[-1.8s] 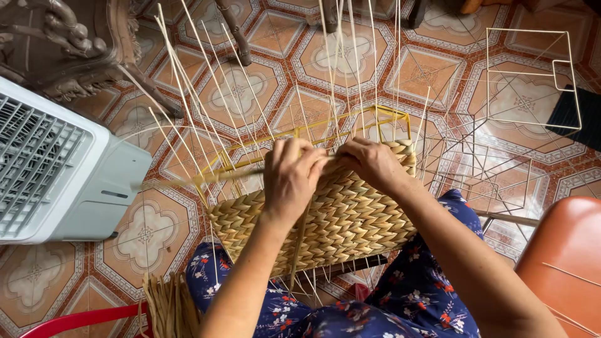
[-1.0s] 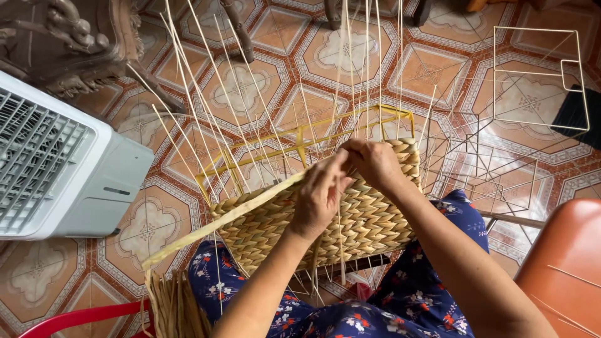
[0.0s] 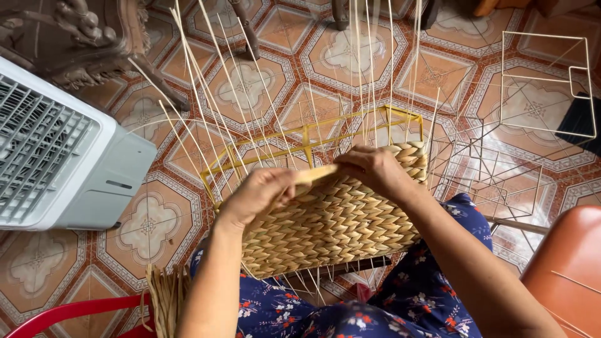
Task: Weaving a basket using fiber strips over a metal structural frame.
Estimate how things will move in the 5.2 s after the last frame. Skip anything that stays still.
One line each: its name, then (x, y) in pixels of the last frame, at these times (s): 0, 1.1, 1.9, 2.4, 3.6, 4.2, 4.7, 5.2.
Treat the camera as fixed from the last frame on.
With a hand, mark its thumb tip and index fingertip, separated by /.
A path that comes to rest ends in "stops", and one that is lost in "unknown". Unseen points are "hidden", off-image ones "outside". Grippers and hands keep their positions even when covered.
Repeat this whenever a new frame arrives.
long dried fiber strip: (305, 177) (231, 168) (220, 195) (308, 97) (287, 180) (274, 270) (280, 246) (288, 221)
tapered dried fiber strip: hidden (319, 191) (231, 212) hidden (212, 213) (257, 104) (362, 113) (341, 141)
left hand: (297, 185)/(303, 189) (314, 173)/(302, 150) (306, 175)/(313, 165) (331, 155)/(336, 151) (290, 179)/(302, 176) (319, 192)/(316, 186) (309, 156)/(309, 154) (295, 168)/(289, 172)
right hand: (340, 169)/(336, 161) (340, 155)/(338, 152) (334, 173)/(330, 161) (342, 151)/(341, 146) (323, 174)/(320, 156) (324, 163)/(319, 150) (325, 174)/(318, 163) (334, 170)/(319, 158)

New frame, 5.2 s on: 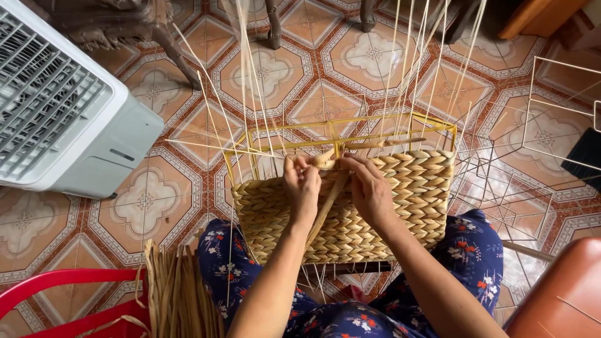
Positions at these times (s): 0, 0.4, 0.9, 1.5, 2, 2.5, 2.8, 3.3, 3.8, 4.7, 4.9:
long dried fiber strip: (324, 211) (324, 211) (324, 211) (324, 211) (324, 211) (324, 211) (324, 211) (324, 211) (324, 211) (253, 149) (278, 128)
tapered dried fiber strip: (371, 145) (362, 141) (357, 143) (309, 178) (271, 183) (271, 183) (271, 183) (271, 183) (271, 183) (271, 183) (253, 182)
left hand: (314, 165)/(308, 168) (317, 164)/(319, 165) (319, 163)/(319, 164) (298, 171)/(305, 171) (279, 253)/(277, 220) outside/(231, 323) (237, 170)/(237, 143) unknown
right hand: (356, 172)/(343, 158) (388, 180)/(383, 163) (379, 184)/(374, 170) (361, 181)/(349, 161) (351, 191)/(345, 159) (345, 189)/(338, 155) (347, 188)/(337, 160) (346, 190)/(338, 160) (346, 186)/(342, 153) (329, 163)/(331, 159) (337, 161)/(338, 154)

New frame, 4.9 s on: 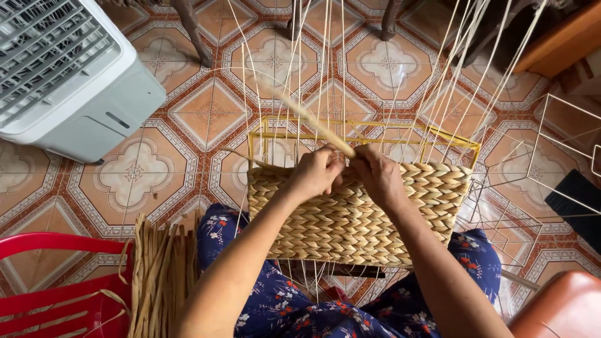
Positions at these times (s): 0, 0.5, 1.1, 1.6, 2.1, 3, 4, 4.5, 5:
long dried fiber strip: (308, 116) (282, 142) (262, 173) (262, 163) (260, 163) (256, 163) (269, 152) (275, 147) (272, 155)
tapered dried fiber strip: (268, 166) (339, 177) (328, 170) (304, 126) (307, 126) (247, 183) (249, 190) stops
left hand: (339, 165)/(339, 158) (338, 168)/(337, 144) (312, 176)/(316, 171) (341, 170)/(329, 166) (336, 155)/(349, 154) (306, 176)/(313, 168) (330, 172)/(331, 167) (306, 160)/(306, 158) (303, 160)/(298, 165)
right hand: (356, 160)/(358, 153) (353, 158)/(348, 150) (360, 155)/(360, 149) (341, 159)/(345, 153) (342, 158)/(344, 148) (341, 158)/(344, 153) (329, 157)/(333, 154) (322, 156)/(325, 160) (324, 160)/(323, 152)

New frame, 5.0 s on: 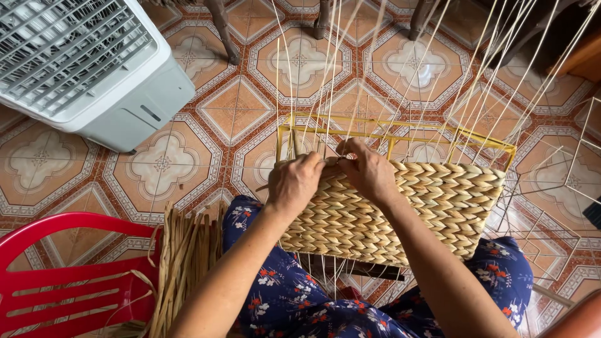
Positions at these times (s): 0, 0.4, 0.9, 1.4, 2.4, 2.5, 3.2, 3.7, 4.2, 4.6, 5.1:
long dried fiber strip: (295, 150) (314, 168) (267, 174) (265, 170) (290, 173) (307, 155) (300, 143) (279, 146) (288, 165) (276, 160) (276, 160)
tapered dried fiber strip: (268, 187) (316, 180) (326, 167) (304, 129) (262, 170) (263, 168) (258, 177) (274, 178) (288, 180) stops
left hand: (322, 158)/(316, 163) (289, 166)/(285, 172) (305, 168)/(312, 155) (318, 162)/(314, 157) (308, 181)/(300, 154) (306, 193)/(307, 161) (309, 161)/(305, 158) (310, 170)/(310, 160) (279, 169)/(274, 163) (162, 219)/(158, 213) (181, 244)/(173, 239)
right hand: (342, 159)/(342, 151) (343, 155)/(347, 152) (347, 159)/(345, 149) (333, 161)/(335, 152) (326, 158)/(332, 154) (330, 152)/(334, 144) (320, 156)/(323, 151) (315, 155)/(316, 155) (315, 156)/(320, 150) (380, 204)/(376, 198) (394, 224)/(389, 219)

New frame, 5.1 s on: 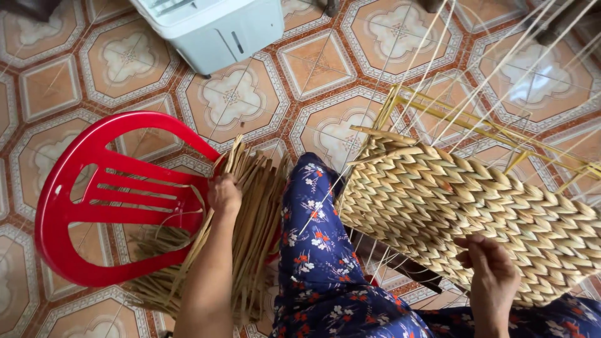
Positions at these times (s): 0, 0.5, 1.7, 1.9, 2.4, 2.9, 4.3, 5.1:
woven basket on yellow metal frame: (465, 207) (465, 207) (479, 218) (479, 216) (482, 216) (485, 216) (479, 213) (479, 213)
long dried fiber strip: (380, 134) (380, 134) (366, 136) (363, 133) (365, 134) hidden (371, 145) (371, 145)
tan dried fiber strip: (214, 211) (318, 152) (384, 139) (383, 131) (377, 157) (440, 140) (372, 177) (372, 177)
left hand: (237, 187)/(232, 180) (299, 156)/(299, 143) (410, 154)/(409, 148) (407, 156)/(408, 145) (393, 184)/(400, 150) (398, 133)/(388, 119) (287, 134)/(284, 124) (245, 167)/(244, 166)
right hand: (475, 245)/(472, 238) (461, 235)/(455, 226) (424, 167)/(431, 166) (423, 172)/(427, 171) (425, 130)/(426, 132) (403, 146)/(406, 139) (433, 175)/(434, 160) (448, 242)/(441, 235)

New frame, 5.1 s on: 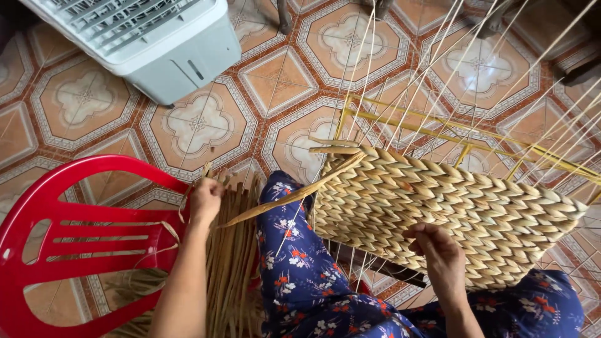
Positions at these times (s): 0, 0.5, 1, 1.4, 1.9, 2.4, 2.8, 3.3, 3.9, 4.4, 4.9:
tan dried fiber strip: (296, 196) (296, 196) (296, 196) (296, 196) (329, 203) (351, 149) (315, 124) (370, 153) (352, 161) (362, 151) hidden
long yellowish fiber strip: (199, 211) (203, 153) (259, 159) (244, 149) (268, 174) (263, 159) (226, 183) (250, 147) (272, 159) (284, 157) (233, 155)
left hand: (217, 188)/(216, 186) (279, 131)/(285, 122) (358, 149)/(360, 143) (357, 152)/(353, 149) (358, 183)/(345, 142) (329, 143)/(341, 137) (339, 151)/(338, 144) (339, 124)/(350, 136) (332, 143)/(327, 124) (343, 180)/(336, 147) (331, 147)/(331, 141)
right hand: (421, 234)/(414, 228) (385, 169)/(386, 157) (377, 158)/(380, 155) (370, 172)/(374, 167) (373, 130)/(378, 129) (348, 158)/(353, 133) (356, 139)/(360, 137) (364, 133)/(363, 136) (349, 145)/(355, 136) (355, 139)/(361, 136) (334, 154)/(339, 141)

